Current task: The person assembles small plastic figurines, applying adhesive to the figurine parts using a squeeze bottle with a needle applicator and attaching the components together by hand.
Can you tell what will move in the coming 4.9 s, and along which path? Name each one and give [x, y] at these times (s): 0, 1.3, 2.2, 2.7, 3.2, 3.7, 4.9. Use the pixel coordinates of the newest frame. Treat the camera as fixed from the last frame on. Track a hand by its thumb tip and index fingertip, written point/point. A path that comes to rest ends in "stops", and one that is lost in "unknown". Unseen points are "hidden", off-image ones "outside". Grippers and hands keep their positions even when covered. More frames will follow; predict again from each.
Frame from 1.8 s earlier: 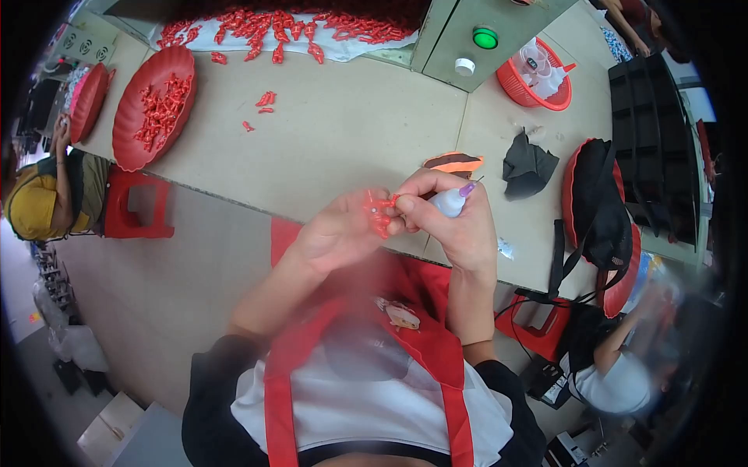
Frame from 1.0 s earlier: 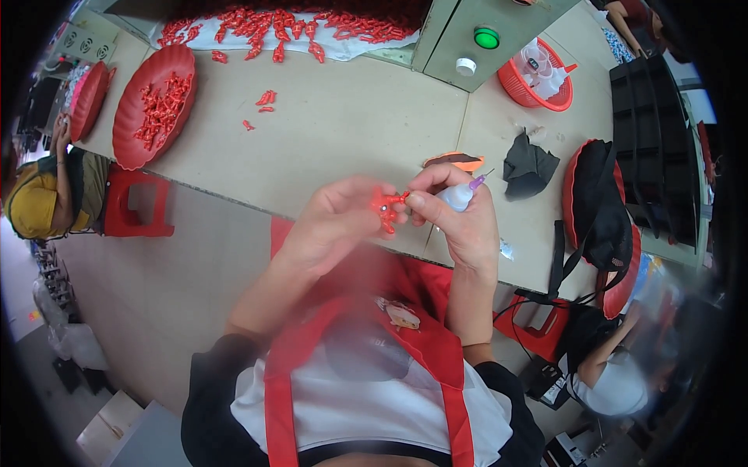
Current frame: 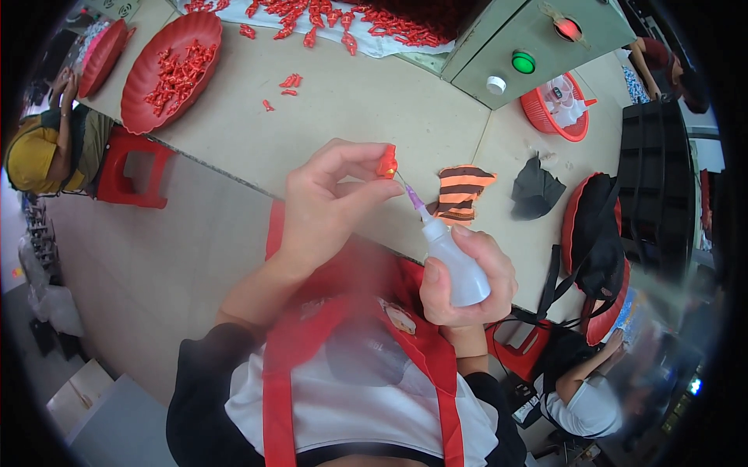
squeeze bottle with purple needle tip: [456, 264] [453, 253] [328, 113] [362, 147] [423, 217] [437, 216] [442, 207]
red plastic figurine: [387, 162] hidden [264, 167] [281, 166] [359, 177] [370, 181] [378, 182]
small red figurine arm: [268, 105] [268, 105] [268, 105] [303, 149] [369, 188] [380, 194] [388, 193]
right hand: [425, 258]/[462, 229] [427, 246]/[454, 218] [305, 130]/[305, 118] [317, 156]/[325, 150] [384, 198]/[389, 188] [394, 201]/[397, 193] [399, 198]/[402, 191]

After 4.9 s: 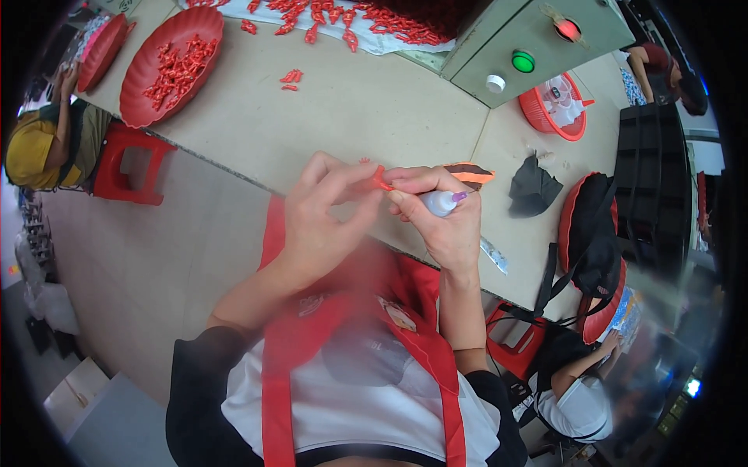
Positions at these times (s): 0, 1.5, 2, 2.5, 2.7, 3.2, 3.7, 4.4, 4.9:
squeeze bottle with purple needle tip: [441, 202] [442, 200] [444, 200] [440, 201] [426, 210] [420, 223] [416, 225] [434, 234] [440, 219]
red plastic figurine: [378, 176] [381, 176] [382, 175] [386, 174] [395, 182] [390, 194] [388, 195] [373, 215] [375, 213]
small red figurine arm: [387, 187] [391, 185] [392, 182] [403, 171] [415, 188] [408, 198] [404, 199] hidden hidden
left hand: [376, 195]/[376, 166] [376, 191]/[379, 164] [376, 191]/[379, 162] [372, 175]/[388, 160] [376, 180]/[393, 168] [369, 173]/[373, 169] [370, 176]/[376, 178] [370, 209]/[364, 205] [370, 213]/[366, 221]
right hand: [398, 193]/[401, 186] [399, 191]/[405, 186] [400, 191]/[402, 183] [391, 197]/[418, 160] [391, 206]/[412, 157] [380, 216]/[399, 169] [377, 215]/[394, 169] [389, 224]/[397, 204] [394, 216]/[393, 209]

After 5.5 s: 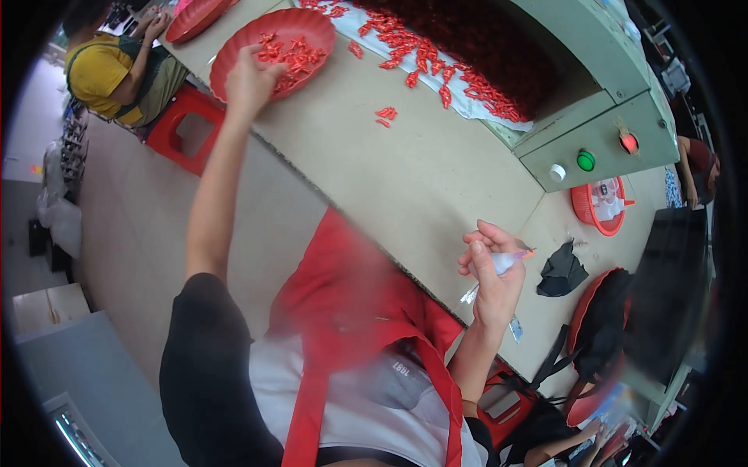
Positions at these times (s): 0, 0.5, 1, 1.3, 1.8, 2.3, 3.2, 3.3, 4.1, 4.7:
squeeze bottle with purple needle tip: [503, 262] [490, 269] [505, 281] [514, 269] [518, 314] [506, 311] [501, 310] [501, 310] [500, 304] [495, 108]
red plastic figurine: hidden hidden [462, 170] [462, 213] [465, 230] [467, 231] [465, 232] [465, 232] [462, 226] [398, 177]
left hand: [284, 66]/[259, 49] [450, 65]/[444, 56] [449, 157]/[475, 141] [447, 202]/[471, 195] [451, 213]/[473, 215] [454, 219]/[472, 213] [454, 219]/[472, 216] [454, 219]/[472, 216] [450, 217]/[465, 210] [382, 171]/[403, 167]
right hand: [475, 243]/[480, 225] [463, 253]/[470, 236] [483, 277]/[512, 248] [496, 279]/[522, 256] [505, 312]/[535, 290] [487, 304]/[517, 285] [480, 302]/[513, 285] [480, 302]/[513, 285] [480, 295]/[508, 275] [488, 115]/[496, 112]

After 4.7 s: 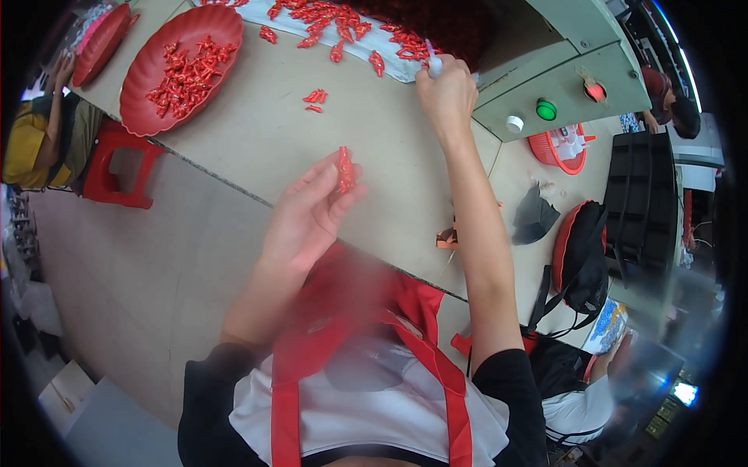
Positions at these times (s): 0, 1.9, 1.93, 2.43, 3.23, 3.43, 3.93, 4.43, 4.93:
squeeze bottle with purple needle tip: [434, 65] [464, 284] [463, 285] [480, 254] [471, 231] [472, 220] [460, 234] [480, 222] [494, 238]
red plastic figurine: [345, 170] [424, 229] [423, 229] [423, 237] [413, 245] [411, 235] [407, 254] [424, 230] [409, 206]
small red figurine arm: hidden [433, 238] [432, 239] [435, 239] [425, 241] [424, 230] [431, 226] [437, 222] [424, 196]
left hand: [326, 169]/[347, 156] [407, 231]/[422, 222] [406, 231]/[421, 222] [406, 238]/[418, 221] [398, 244]/[423, 231] [393, 232]/[422, 221] [384, 256]/[409, 240] [409, 226]/[437, 219] [402, 210]/[415, 188]
right hand: [427, 75]/[434, 69] [425, 253]/[446, 249] [425, 253]/[445, 250] [428, 252]/[448, 241] [427, 251]/[439, 236] [426, 239]/[440, 225] [415, 254]/[436, 245] [444, 224]/[454, 216] [477, 241]/[500, 214]

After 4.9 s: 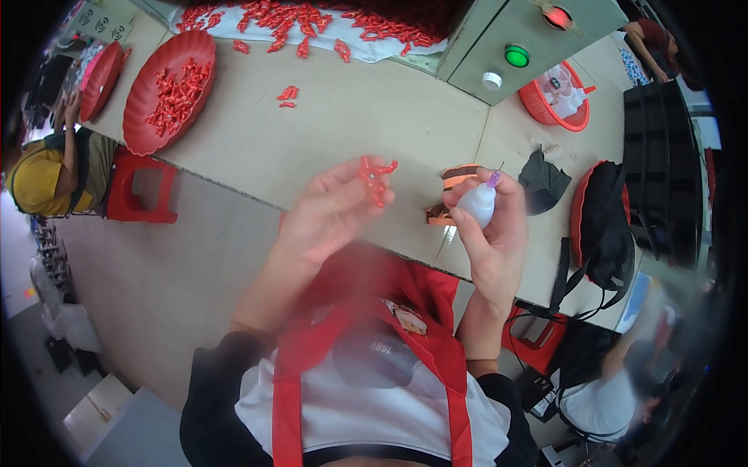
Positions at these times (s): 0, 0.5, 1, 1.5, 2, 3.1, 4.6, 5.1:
squeeze bottle with purple needle tip: [477, 204] [460, 202] [458, 198] [468, 201] [436, 232] [458, 265] [453, 258] [455, 257]
red plastic figurine: [373, 181] [346, 171] [337, 163] [352, 167] hidden [387, 176] stops
small red figurine arm: [388, 168] [365, 158] [355, 150] [371, 156] hidden hidden hidden hidden
orange and brown striped cloth: [453, 187] [453, 187] [453, 187] [455, 199] [407, 177] [450, 174] stops
left hand: [363, 185]/[380, 162] [321, 167]/[357, 151] [316, 160]/[347, 152] [328, 169]/[359, 151] [385, 203]/[389, 173] stops
right hand: [457, 210]/[479, 177] [440, 215]/[458, 186] [451, 202]/[462, 184] [463, 198]/[467, 193] [399, 213]/[403, 194] [432, 266]/[460, 232] [427, 254]/[451, 226] [430, 253]/[453, 224]

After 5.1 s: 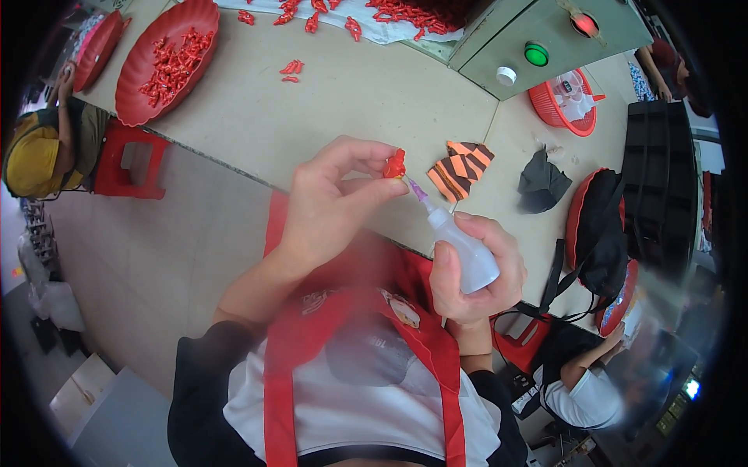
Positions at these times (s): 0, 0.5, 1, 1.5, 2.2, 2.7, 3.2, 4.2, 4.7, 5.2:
squeeze bottle with purple needle tip: [464, 251] [461, 248] [360, 115] [320, 68] [466, 196] [453, 221] [452, 231] [451, 206] [441, 204] [436, 204]
red plastic figurine: [395, 165] [394, 163] [294, 157] [282, 156] [374, 167] [385, 178] [390, 185] [398, 209] [400, 209] [394, 199]
small red figurine arm: hidden hidden [303, 154] [291, 151] [370, 147] [377, 153] [382, 160] hidden hidden hidden
small red figurine arm: [290, 79] [290, 79] [290, 79] [320, 109] [394, 189] [395, 191] [400, 197] [410, 221] [408, 212] [407, 204]
left hand: [396, 185]/[394, 156] [394, 184]/[391, 155] [287, 166]/[298, 150] [274, 169]/[285, 150] [378, 186]/[368, 153] [381, 189]/[377, 160] [382, 192]/[380, 171] [398, 229]/[396, 194] [387, 223]/[400, 202] [368, 184]/[400, 191]
right hand: [438, 245]/[465, 217] [436, 243]/[460, 216] [346, 127]/[352, 111] [312, 87]/[313, 75] [413, 190]/[415, 187] [397, 198]/[419, 188] [394, 205]/[426, 197] [400, 243]/[433, 193] [384, 234]/[421, 189] [380, 219]/[411, 176]

